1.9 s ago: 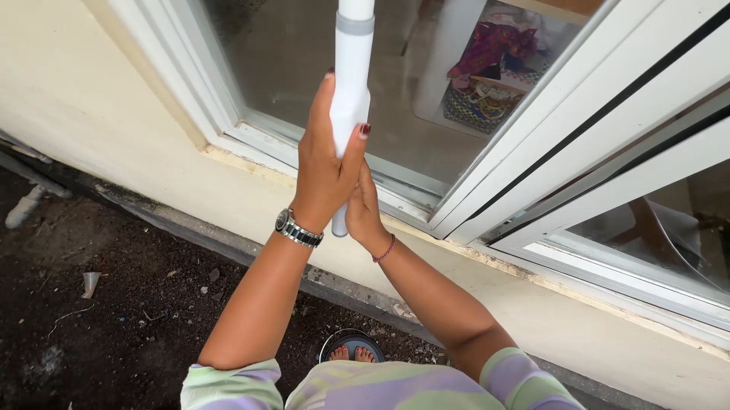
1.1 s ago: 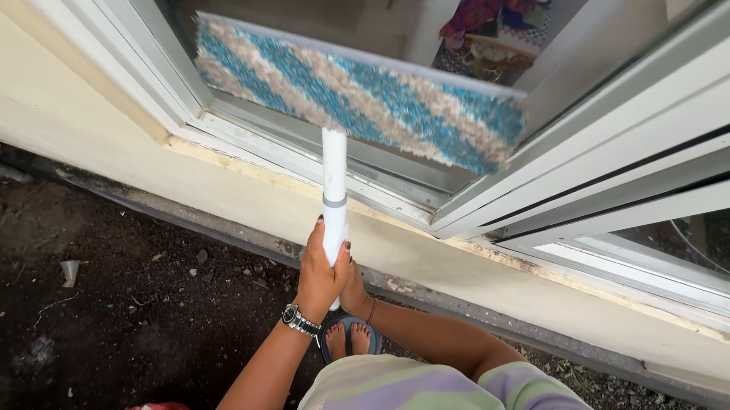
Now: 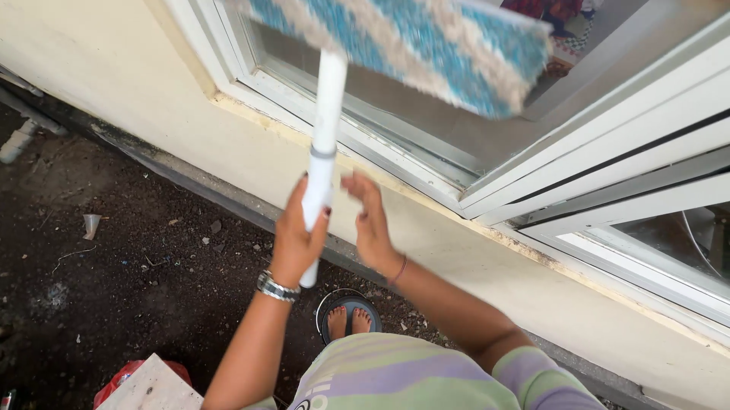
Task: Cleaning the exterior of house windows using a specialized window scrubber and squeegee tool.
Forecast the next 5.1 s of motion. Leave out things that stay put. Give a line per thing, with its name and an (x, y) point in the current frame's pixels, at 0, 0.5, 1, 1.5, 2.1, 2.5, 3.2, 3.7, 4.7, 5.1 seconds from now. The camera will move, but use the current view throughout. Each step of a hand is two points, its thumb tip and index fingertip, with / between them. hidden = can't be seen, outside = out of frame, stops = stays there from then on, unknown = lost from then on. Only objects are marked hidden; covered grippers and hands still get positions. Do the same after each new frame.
white window squeegee with striped scrubber pad: (324, 153) (325, 116) (335, 172) (334, 215) (347, 199) (328, 217) (344, 219) (336, 229) (346, 231) (315, 245)
left hand: (324, 209)/(304, 175) (324, 190)/(317, 179) (332, 228)/(332, 214) (324, 265)/(320, 254) (333, 250)/(328, 234) (313, 271)/(309, 259) (331, 276)/(322, 260) (322, 286)/(308, 271) (328, 287)/(315, 274) (308, 303)/(321, 296)
right hand: (358, 213)/(355, 170) (314, 127)/(309, 124) (326, 181)/(322, 176) (329, 222)/(322, 215) (341, 206)/(339, 199) (324, 223)/(322, 219) (340, 227)/(336, 220) (333, 235)/(326, 231) (343, 237)/(338, 237) (319, 234)/(294, 219)

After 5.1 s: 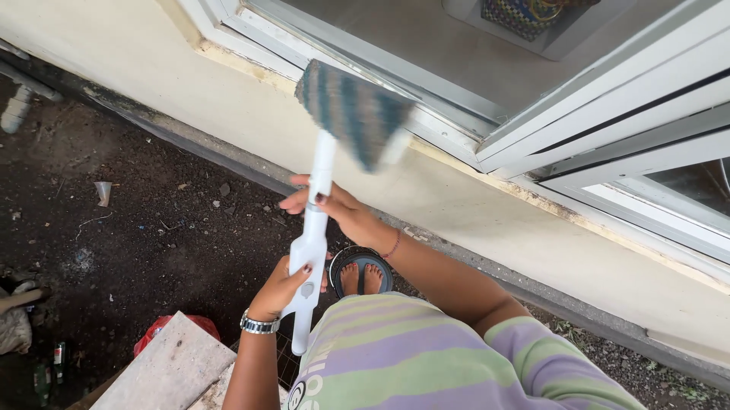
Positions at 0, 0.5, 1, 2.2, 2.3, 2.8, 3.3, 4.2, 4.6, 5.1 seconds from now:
white window squeegee with striped scrubber pad: (317, 207) (304, 197) (289, 201) (272, 224) (275, 223) (281, 224) (289, 225) (318, 218) (320, 212) (308, 211)
left hand: (315, 265)/(328, 258) (328, 265)/(301, 226) (303, 267)/(299, 238) (310, 283)/(285, 259) (311, 282)/(289, 258) (314, 282)/(290, 257) (314, 283)/(287, 261) (326, 271)/(293, 243) (327, 257)/(318, 234) (315, 254)/(294, 236)
right hand: (319, 195)/(292, 180) (289, 196)/(295, 187) (310, 205)/(299, 174) (297, 243)/(262, 225) (299, 243)/(265, 223) (303, 243)/(271, 223) (310, 241)/(282, 217) (322, 223)/(312, 201) (324, 229)/(314, 210) (332, 240)/(322, 201)

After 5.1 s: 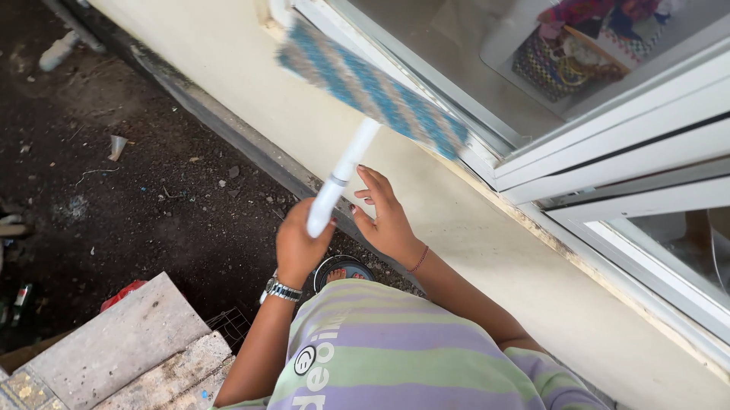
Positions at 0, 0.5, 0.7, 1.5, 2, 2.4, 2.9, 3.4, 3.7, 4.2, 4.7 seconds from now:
white window squeegee with striped scrubber pad: (338, 180) (317, 180) (319, 178) (341, 183) (365, 159) (349, 157) (361, 161) (385, 160) (374, 158) (377, 144) (328, 110)
left hand: (333, 222)/(319, 200) (321, 215)/(296, 196) (335, 228)/(302, 202) (340, 234)/(339, 220) (233, 198)/(237, 180) (322, 247)/(268, 189) (305, 255)/(286, 220) (349, 236)/(332, 192) (330, 222)/(313, 182) (334, 198)/(320, 160) (277, 149)/(263, 125)
right hand: (355, 210)/(358, 169) (305, 197)/(335, 158) (308, 185)/(329, 171) (341, 185)/(344, 165) (369, 150)/(366, 141) (360, 140)/(352, 143) (371, 175)/(383, 158) (381, 163)/(380, 139) (373, 160)/(372, 136) (376, 150)/(376, 124) (331, 115)/(331, 88)

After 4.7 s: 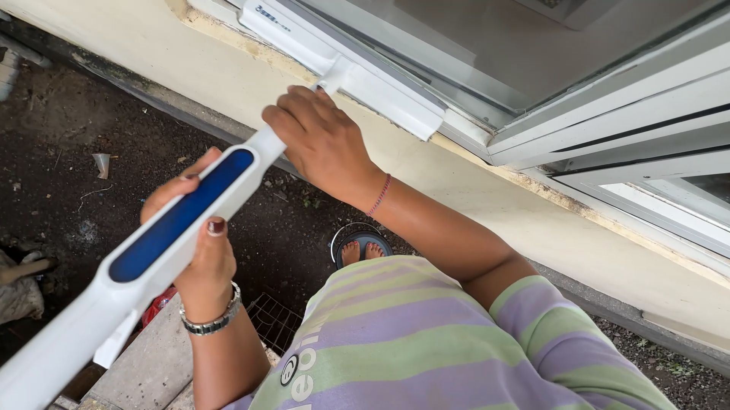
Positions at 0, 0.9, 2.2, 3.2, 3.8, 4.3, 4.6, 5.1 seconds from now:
white window squeegee with striped scrubber pad: (271, 140) (270, 173) (300, 157) (360, 176) (335, 199) (332, 188) (333, 189) (333, 168)
left hand: (221, 216)/(198, 187) (214, 279)/(179, 238) (268, 238)/(233, 207) (337, 260)/(312, 228) (300, 295)/(271, 262) (287, 281)/(254, 247) (293, 287)/(263, 249) (294, 264)/(262, 224)
right hand: (281, 135)/(268, 110) (277, 167)/(262, 146) (299, 151)/(291, 129) (360, 170)/(355, 150) (332, 191)/(326, 172) (341, 180)/(325, 159) (342, 181)/(326, 162) (340, 163)/(326, 138)

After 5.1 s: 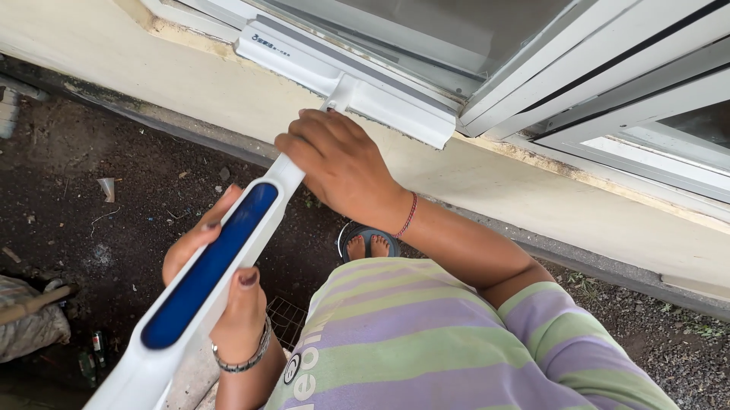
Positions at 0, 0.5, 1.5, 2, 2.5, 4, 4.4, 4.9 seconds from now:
white window squeegee with striped scrubber pad: (290, 167) (286, 149) (231, 232) (227, 205) (241, 154) (249, 168) (229, 205) (222, 165)
left hand: (254, 264)/(222, 229) (244, 234)/(203, 204) (149, 402)/(94, 302) (155, 337)/(172, 274) (205, 251)/(172, 212) (212, 260)/(189, 228) (186, 307)/(155, 272) (174, 262)/(145, 224)
right hand: (303, 162)/(281, 139) (305, 148)/(283, 120) (238, 226)/(198, 204) (227, 192)/(214, 185) (220, 144)/(242, 136) (226, 157)/(249, 153) (209, 199)/(234, 190) (200, 154)/(226, 146)

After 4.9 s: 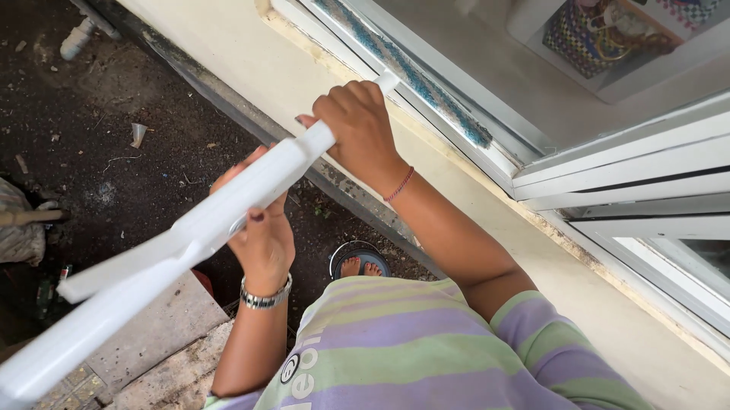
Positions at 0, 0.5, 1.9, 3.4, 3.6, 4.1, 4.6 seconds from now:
white window squeegee with striped scrubber pad: (319, 137) (298, 119) (316, 167) (325, 192) (332, 172) (318, 165) (269, 169)
left hand: (257, 207)/(236, 165) (232, 169)/(223, 137) (259, 230)/(240, 195) (259, 279)/(240, 235) (254, 260)/(239, 213) (261, 241)/(241, 201) (192, 268)/(207, 228)
right hand: (299, 120)/(324, 121) (285, 103)/(304, 105) (296, 155)/(315, 153) (306, 179)/(326, 179) (317, 150)/(330, 152) (303, 152)/(320, 151) (276, 162)/(263, 151)

